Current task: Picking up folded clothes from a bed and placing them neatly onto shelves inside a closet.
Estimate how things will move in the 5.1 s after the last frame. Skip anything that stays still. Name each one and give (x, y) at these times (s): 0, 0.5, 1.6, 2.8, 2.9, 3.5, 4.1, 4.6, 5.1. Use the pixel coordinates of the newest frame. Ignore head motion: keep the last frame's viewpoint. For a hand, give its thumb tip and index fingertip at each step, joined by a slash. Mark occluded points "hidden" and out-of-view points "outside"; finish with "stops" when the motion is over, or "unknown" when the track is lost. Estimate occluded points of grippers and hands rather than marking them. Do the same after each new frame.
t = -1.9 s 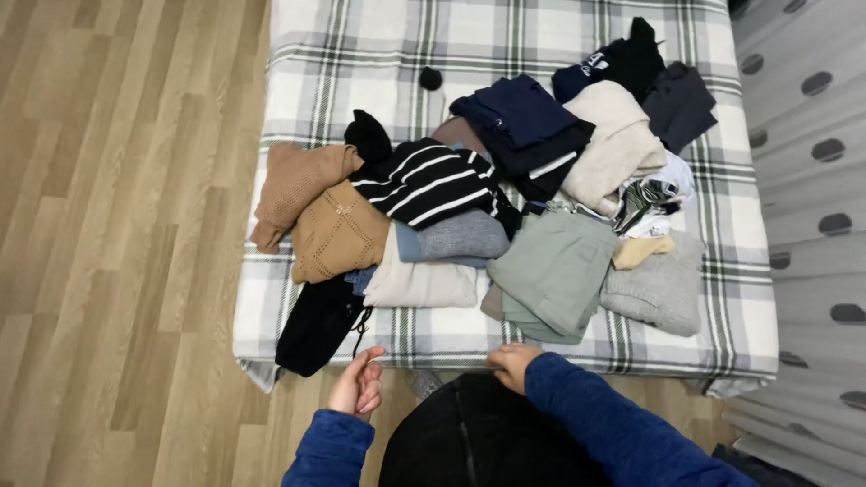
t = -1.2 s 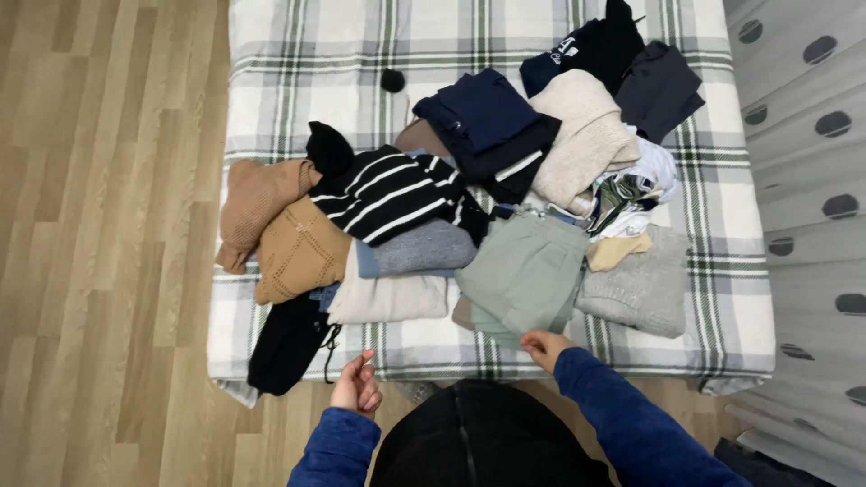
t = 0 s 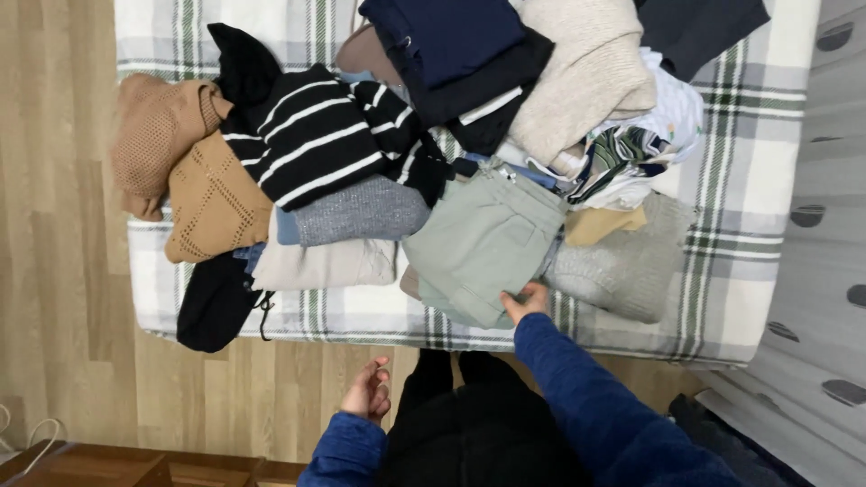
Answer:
pale sage cargo sweatpants: (483, 243) (484, 248) (540, 372) (508, 249) (490, 246) (491, 242) (490, 238) (515, 259) (619, 281)
mint green jeans with tags: (440, 299) (440, 299) (440, 299) (440, 299) (440, 299) (440, 299) (439, 279) (439, 263) (495, 254)
left hand: (374, 362)/(385, 360) (364, 364)/(374, 361) (465, 363)/(472, 355) (438, 297)/(430, 285) (420, 299)/(417, 290) (422, 300)/(410, 286) (451, 279)/(437, 292) (419, 284)/(435, 287) (457, 269)/(437, 265)
right hand: (503, 295)/(524, 291) (480, 299)/(502, 297) (598, 389)/(575, 367) (545, 311)/(557, 286) (530, 311)/(547, 292) (531, 265)/(548, 251) (514, 292)/(544, 290) (574, 308)/(596, 275) (696, 315)/(690, 288)

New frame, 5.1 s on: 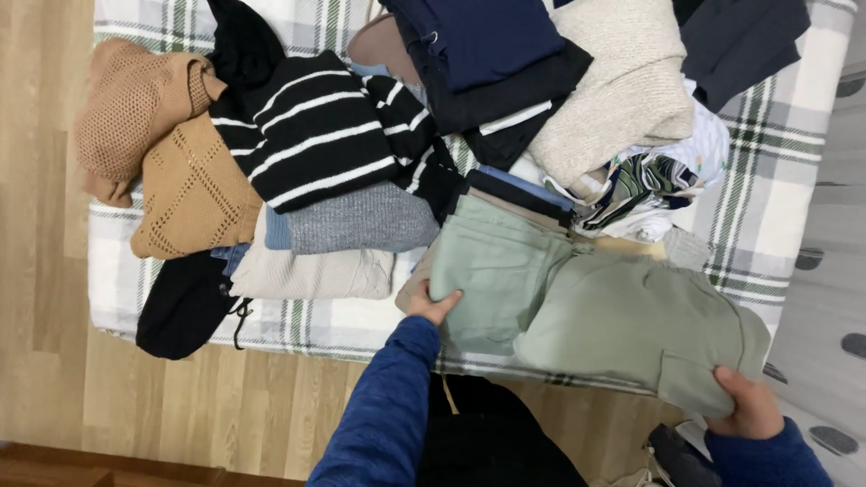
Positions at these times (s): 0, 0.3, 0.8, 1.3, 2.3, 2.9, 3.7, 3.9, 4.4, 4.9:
pale sage cargo sweatpants: (640, 325) (636, 316) (480, 221) (280, 132) (295, 165) stops
mint green jeans with tags: (498, 277) (491, 292) outside outside (162, 483) outside outside outside outside hidden
left hand: (459, 292)/(435, 284) (476, 323)/(470, 313) (350, 455)/(351, 423) (261, 477)/(268, 453) (285, 445)/(297, 403) (293, 422)/(301, 390) (254, 428)/(261, 391) (248, 441)/(261, 391) outside/(354, 395) (408, 455)/(403, 364)
right hand: (718, 368)/(710, 336) (700, 360)/(708, 314) (552, 223)/(539, 162) (360, 184)/(371, 165) (372, 314)/(389, 298) (384, 345)/(378, 327) (544, 313)/(535, 286) (580, 303)/(570, 278) (544, 313)/(544, 287) (417, 466)/(457, 343)

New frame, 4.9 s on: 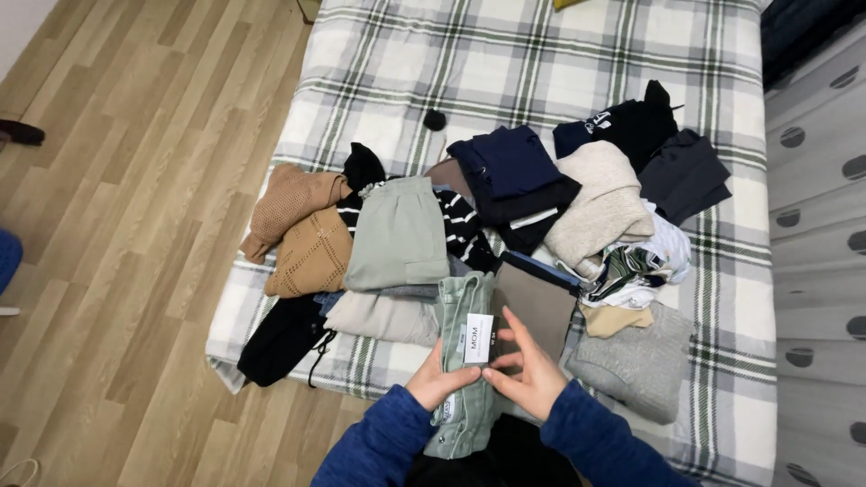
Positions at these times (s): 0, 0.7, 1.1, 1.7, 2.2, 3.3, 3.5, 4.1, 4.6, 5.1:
mint green jeans with tags: (464, 363) (466, 363) (479, 362) (500, 365) (562, 301) (588, 372) (640, 332) (497, 376) (589, 259) (625, 307)
left hand: (479, 370)/(473, 331) (477, 361)/(472, 327) (485, 361)/(476, 332) (464, 361)/(463, 333) (391, 367)/(396, 345) (454, 317)/(464, 304) (455, 313)/(461, 312) (422, 303)/(428, 304) (466, 247)/(469, 248) (513, 200)/(512, 216)
right hand: (485, 374)/(508, 307) (472, 387)/(481, 336) (471, 379)/(494, 353) (521, 361)/(520, 325) (700, 307)/(701, 263) (800, 466)/(708, 382) outside (592, 389)/(581, 371) (700, 317)/(694, 303) (795, 296)/(789, 276)

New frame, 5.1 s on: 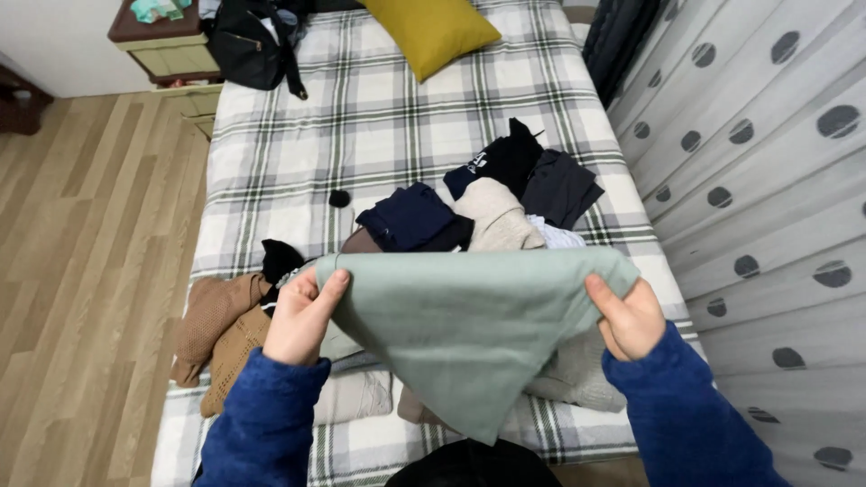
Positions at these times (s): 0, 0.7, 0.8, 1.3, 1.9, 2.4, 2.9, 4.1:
mint green jeans with tags: (467, 325) (483, 370) (470, 393) (466, 423) (466, 414) (467, 420) (468, 418) (465, 355)
left hand: (347, 266)/(354, 279) (380, 411)/(389, 418) (393, 436)/(400, 441) outside/(400, 465) outside/(399, 460) outside/(397, 467) outside (432, 344)/(408, 345)
right hand: (589, 274)/(583, 260) (593, 419)/(578, 410) (565, 437)/(557, 427) outside/(540, 462) (548, 479)/(537, 450) (549, 482)/(539, 456) (562, 478)/(555, 469) (510, 341)/(522, 337)

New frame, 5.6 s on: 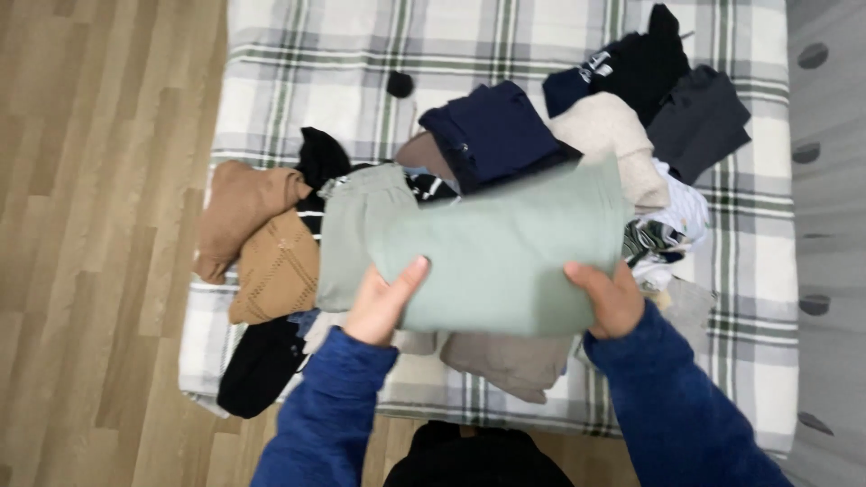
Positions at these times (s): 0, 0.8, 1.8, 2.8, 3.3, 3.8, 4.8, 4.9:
mint green jeans with tags: (501, 254) (375, 233) (363, 230) (328, 350) outside outside outside outside
left hand: (431, 251)/(416, 239) (334, 276)/(325, 278) (329, 246)/(319, 265) (277, 409)/(296, 394) outside outside outside unknown
right hand: (558, 255)/(577, 232) (404, 280)/(436, 269) (399, 254)/(433, 243) (381, 345)/(393, 304) (266, 474)/(269, 428) outside outside unknown

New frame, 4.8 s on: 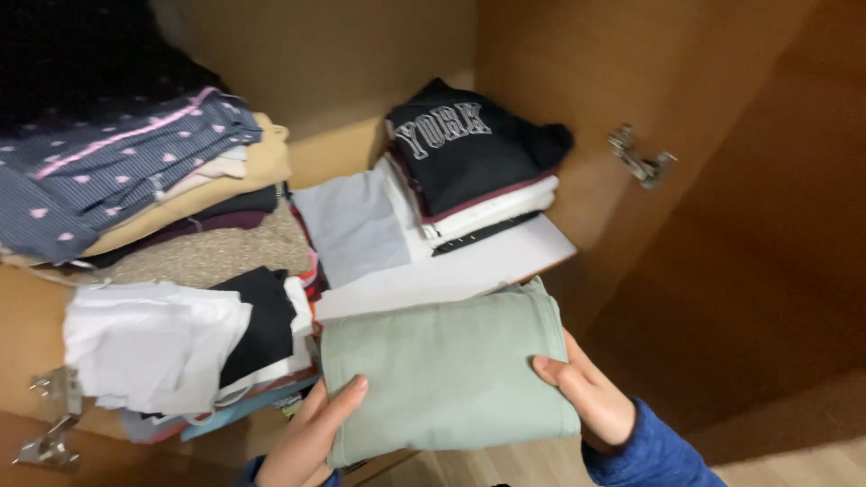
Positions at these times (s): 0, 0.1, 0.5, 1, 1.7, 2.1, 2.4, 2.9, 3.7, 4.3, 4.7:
mint green jeans with tags: (444, 372) (437, 351) (425, 288) (377, 161) (360, 198) (361, 195) (364, 199) (360, 205) stops
left hand: (361, 365)/(359, 350) (345, 362)/(362, 325) (339, 314)/(341, 284) (339, 135)/(323, 139) (316, 228)/(294, 222) (308, 222)/(290, 215) (306, 226)/(280, 206) (361, 226)/(352, 200) (348, 237)/(327, 225) (348, 236)/(327, 230) (349, 248)/(335, 234)
right hand: (539, 358)/(526, 313) (528, 329)/(513, 284) (507, 244)/(479, 217) (429, 102)/(418, 109) (392, 208)/(403, 190) (406, 196)/(408, 180) (391, 224)/(383, 174) (374, 220)/(354, 187) (398, 264)/(365, 239) (398, 276)/(381, 224) (418, 280)/(407, 237)

